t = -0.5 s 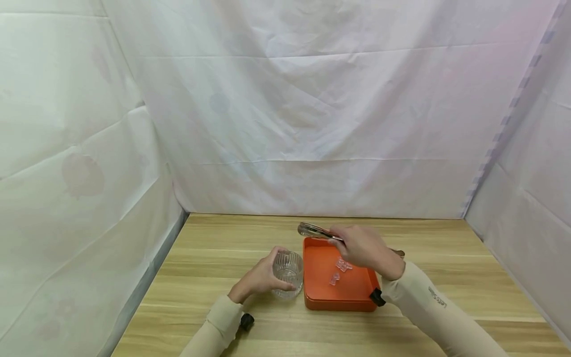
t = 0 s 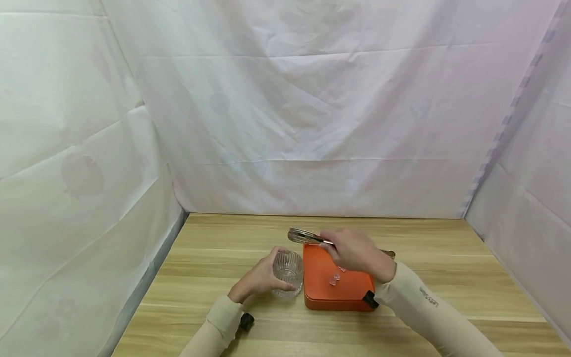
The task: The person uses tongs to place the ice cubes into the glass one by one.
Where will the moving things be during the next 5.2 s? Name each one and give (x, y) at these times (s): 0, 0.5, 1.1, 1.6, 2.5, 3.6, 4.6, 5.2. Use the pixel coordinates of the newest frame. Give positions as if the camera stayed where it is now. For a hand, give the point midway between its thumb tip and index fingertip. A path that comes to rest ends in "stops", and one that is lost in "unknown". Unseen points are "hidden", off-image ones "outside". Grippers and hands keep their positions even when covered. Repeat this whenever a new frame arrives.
metal tongs: (315, 239) (308, 246) (306, 247) (306, 249) (320, 251) (351, 257) (355, 261) (358, 255)
clear ice cube: (294, 236) (288, 244) (287, 246) (287, 248) hidden hidden hidden hidden
right hand: (323, 251) (316, 256) (313, 258) (313, 259) (326, 261) (357, 270) (358, 267) (363, 263)

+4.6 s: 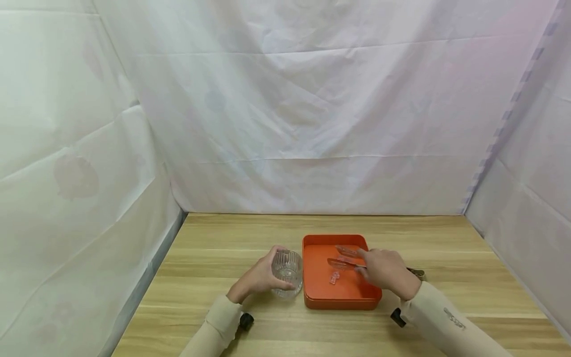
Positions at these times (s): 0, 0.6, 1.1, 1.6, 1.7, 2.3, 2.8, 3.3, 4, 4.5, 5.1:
metal tongs: (355, 260) (357, 254) (356, 256) (354, 257) (354, 258) (354, 258) (357, 254) (356, 251) (355, 246) (352, 242) (351, 239)
clear ice cube: (342, 259) (342, 259) (342, 259) (344, 256) (344, 256) (344, 256) (345, 253) (344, 248) (342, 243) (338, 238) (335, 234)
right hand: (358, 266) (363, 261) (364, 264) (361, 263) (361, 263) (361, 265) (366, 266) (363, 264) (362, 257) (361, 254) (359, 251)

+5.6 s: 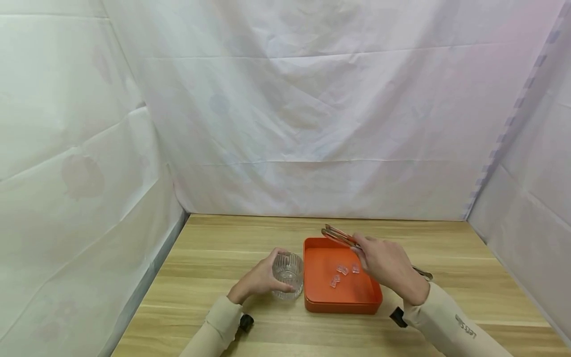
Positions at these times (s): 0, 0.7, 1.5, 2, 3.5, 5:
metal tongs: (346, 240) (335, 238) (316, 244) (310, 247) (327, 248) (359, 259)
clear ice cube: (330, 234) (319, 232) (300, 240) (294, 244) hidden hidden
right hand: (356, 252) (344, 251) (321, 255) (317, 260) (331, 256) (364, 268)

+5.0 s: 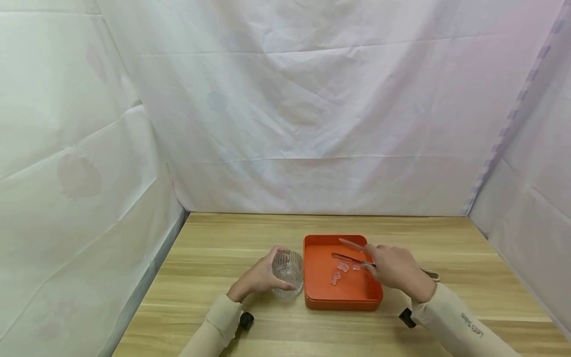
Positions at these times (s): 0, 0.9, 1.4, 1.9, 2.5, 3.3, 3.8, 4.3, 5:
metal tongs: (360, 256) (354, 263) (351, 263) (350, 262) (349, 263) (349, 263) (349, 258) (353, 247) (348, 257)
clear ice cube: (345, 268) (345, 268) (345, 268) (344, 266) (344, 267) (344, 267) (342, 263) (345, 251) (341, 261)
clear ice cube: (340, 266) (340, 266) (340, 266) (338, 264) (338, 264) (339, 264) (338, 260) (340, 249) (336, 259)
right hand: (364, 265) (361, 274) (359, 274) (358, 274) (357, 275) (358, 275) (357, 272) (362, 261) (358, 269)

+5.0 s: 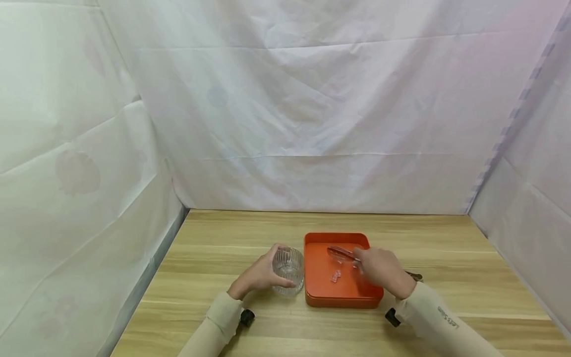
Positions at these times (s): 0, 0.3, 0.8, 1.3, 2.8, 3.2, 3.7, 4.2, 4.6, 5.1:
metal tongs: (349, 255) (347, 257) (344, 255) (343, 250) (335, 236) (326, 236) (311, 239) (303, 240) (300, 243) (306, 247)
clear ice cube: (342, 259) (340, 261) (339, 259) (337, 255) (326, 241) (316, 240) (301, 242) (293, 243) (290, 247) hidden
right hand: (359, 267) (357, 270) (353, 268) (352, 262) (345, 249) (335, 249) (319, 250) (309, 251) stops

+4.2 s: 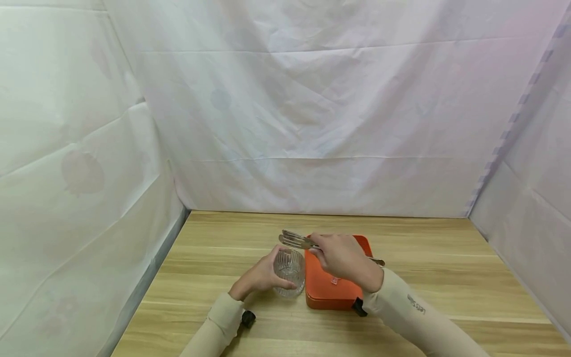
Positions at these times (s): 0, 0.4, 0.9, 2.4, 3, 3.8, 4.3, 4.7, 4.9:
metal tongs: (304, 242) (302, 245) (308, 248) (352, 254) (353, 258) (347, 261) (347, 262) (347, 258) (347, 256)
right hand: (310, 252) (309, 254) (310, 256) (357, 264) (358, 266) (356, 272) (356, 273) (356, 269) (357, 267)

